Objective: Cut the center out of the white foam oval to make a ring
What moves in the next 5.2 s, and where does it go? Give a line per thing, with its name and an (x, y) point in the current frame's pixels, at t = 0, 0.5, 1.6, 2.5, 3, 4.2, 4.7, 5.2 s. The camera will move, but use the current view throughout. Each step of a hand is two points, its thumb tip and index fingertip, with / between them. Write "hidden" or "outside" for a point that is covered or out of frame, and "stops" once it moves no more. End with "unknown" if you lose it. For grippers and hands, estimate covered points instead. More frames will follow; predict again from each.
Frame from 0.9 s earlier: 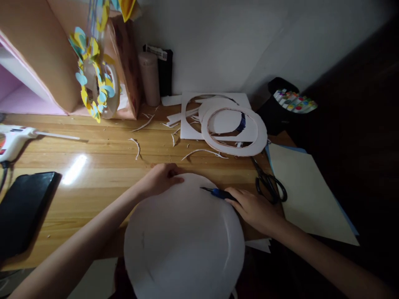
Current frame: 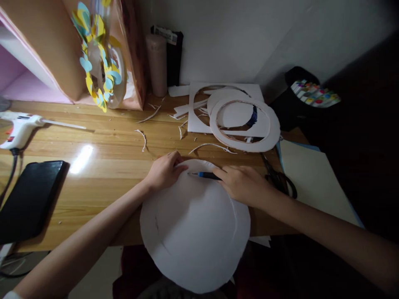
large white foam oval ring: (195, 225) (194, 224) (195, 225) (195, 226) (196, 226) (180, 195) (174, 207) (191, 192)
blue and black utility knife: (214, 176) (239, 186) (240, 188) (234, 181) (225, 179) (289, 176) (250, 175) (253, 186)
left hand: (185, 166)/(181, 165) (185, 166)/(180, 165) (187, 166)/(182, 166) (186, 166)/(182, 166) (187, 166)/(181, 166) (172, 143)/(158, 154) (190, 271)/(202, 255) (200, 267)/(196, 235)
right hand: (223, 178)/(216, 175) (242, 188)/(242, 189) (245, 192)/(241, 188) (237, 183)/(235, 183) (226, 181)/(224, 179) (280, 176)/(277, 186) (245, 178)/(249, 171) (228, 213)/(221, 207)

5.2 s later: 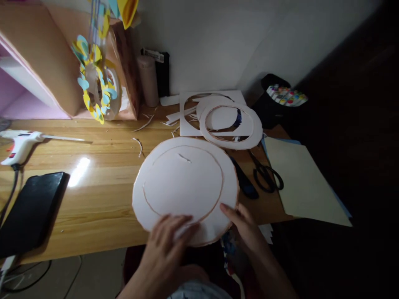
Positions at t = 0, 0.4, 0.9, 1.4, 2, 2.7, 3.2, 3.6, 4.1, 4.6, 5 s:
large white foam oval ring: (186, 189) (166, 196) (165, 193) (174, 192) (174, 219) (186, 223) (163, 165) (170, 193) (171, 191) (180, 207) (182, 199)
left hand: (198, 255)/(192, 226) (130, 192)/(130, 192) (130, 191)/(133, 192) (130, 193)/(146, 196) (122, 186)/(134, 189) (143, 178)/(151, 186) (124, 189)/(132, 180) (125, 186)/(134, 189) (130, 195)/(139, 197) (133, 176)/(145, 177) (140, 175)/(145, 180)
right hand: (220, 204)/(215, 202) (212, 210)/(206, 204) (211, 198)/(205, 194) unknown

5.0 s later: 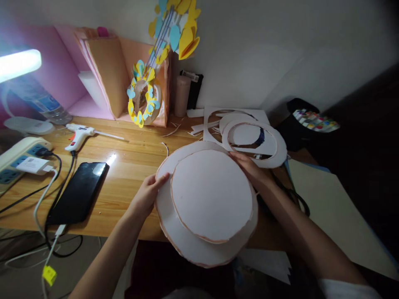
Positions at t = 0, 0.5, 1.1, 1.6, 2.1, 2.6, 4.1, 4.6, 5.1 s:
large white foam oval ring: (206, 204) (188, 170) (193, 171) (196, 173) (206, 198) (199, 191) stops
blue and black utility knife: (254, 179) (254, 179) (254, 179) (254, 179) (254, 179) (261, 190) (206, 216) (196, 211) (191, 206)
left hand: (174, 175)/(175, 180) (162, 170)/(167, 173) (170, 178)/(172, 186) (176, 183)/(178, 183) (182, 219)/(191, 208) (169, 228)/(179, 218) (170, 224)/(183, 217) stops
right hand: (226, 156)/(220, 156) (226, 177)/(225, 177) (225, 174)/(223, 167) (229, 165)/(226, 162) (263, 192)/(270, 187) (269, 198)/(268, 199) (225, 222)/(215, 223) (215, 218)/(207, 223) (215, 218)/(208, 222)

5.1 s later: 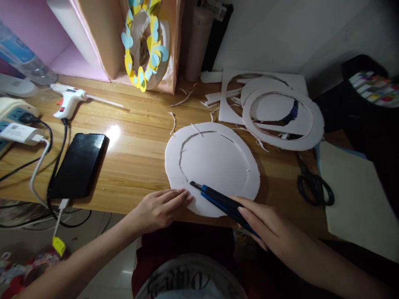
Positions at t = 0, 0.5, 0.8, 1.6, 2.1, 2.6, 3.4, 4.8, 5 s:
blue and black utility knife: (226, 205) (242, 209) (250, 215) (224, 204) (203, 209) (197, 210) (210, 209) (264, 200) (233, 195)
left hand: (179, 209)/(193, 200) (180, 206)/(192, 197) (180, 205)/(192, 197) (199, 231)/(205, 215) (195, 225)/(203, 212) (193, 224)/(203, 213) (191, 224)/(204, 214) stops
right hand: (238, 207)/(223, 207) (246, 209)/(229, 209) (253, 211)/(235, 203) (232, 210)/(214, 188) (223, 219)/(203, 194) (221, 220)/(201, 194) (233, 221)/(207, 198) (284, 207)/(256, 188) (247, 201)/(225, 180)

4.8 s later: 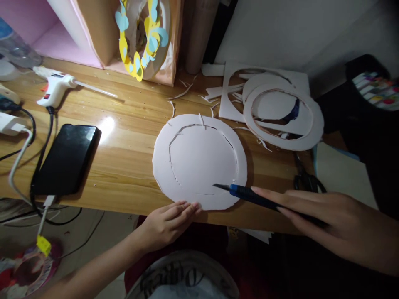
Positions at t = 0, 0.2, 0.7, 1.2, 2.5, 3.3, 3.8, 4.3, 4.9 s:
large white foam oval ring: (200, 162) (200, 162) (200, 162) (200, 162) (200, 162) (200, 160) (204, 161) (206, 166) (205, 134)
white foam center disc: hidden hidden hidden hidden hidden hidden hidden (220, 160) (225, 143)
blue and black utility knife: (265, 201) (234, 196) (215, 207) (215, 206) (295, 171) (308, 179) stops
left hand: (185, 221)/(200, 212) (186, 221)/(201, 212) (186, 221)/(199, 212) (186, 220)/(198, 210) (193, 207)/(203, 197) (203, 209)/(214, 198) (182, 191)/(188, 184) (180, 191)/(197, 186) (157, 180)/(182, 170)
right hand: (282, 206)/(255, 187) (246, 200)/(224, 178) (231, 211)/(208, 190) (239, 222)/(210, 199) (290, 180)/(297, 168) (255, 187)/(234, 181) (253, 189)/(238, 185) (256, 185)/(235, 183) (247, 177)/(271, 137)

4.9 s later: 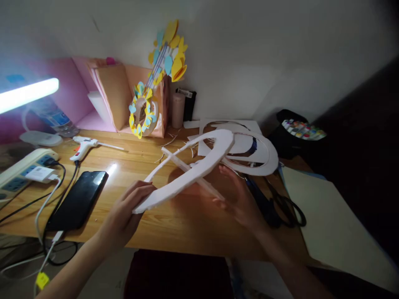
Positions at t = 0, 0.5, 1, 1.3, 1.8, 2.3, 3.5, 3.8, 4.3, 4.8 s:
large white foam oval ring: (184, 170) (161, 165) (158, 168) (176, 198) (165, 205) (179, 216) (181, 202) (188, 195) (211, 189) (212, 203)
white foam center disc: (194, 175) (221, 186) (243, 213) (240, 228) (309, 157) (221, 118) (203, 130) stops
left hand: (145, 202)/(160, 193) (126, 192)/(134, 185) (136, 191)/(133, 191) (143, 181)/(143, 190) (137, 186)/(137, 193) (152, 196)/(150, 206) (137, 185)/(148, 182) (152, 186)/(157, 189) (159, 181)/(146, 170) (155, 180)/(156, 178)
right hand: (213, 199)/(221, 169) (235, 199)/(232, 189) (266, 215)/(260, 203) (273, 211)/(264, 188) (336, 169)/(335, 160) (227, 124)/(224, 131) (234, 164)/(238, 161) (245, 170)/(243, 165) (236, 196)/(241, 197) (233, 209)/(239, 203)

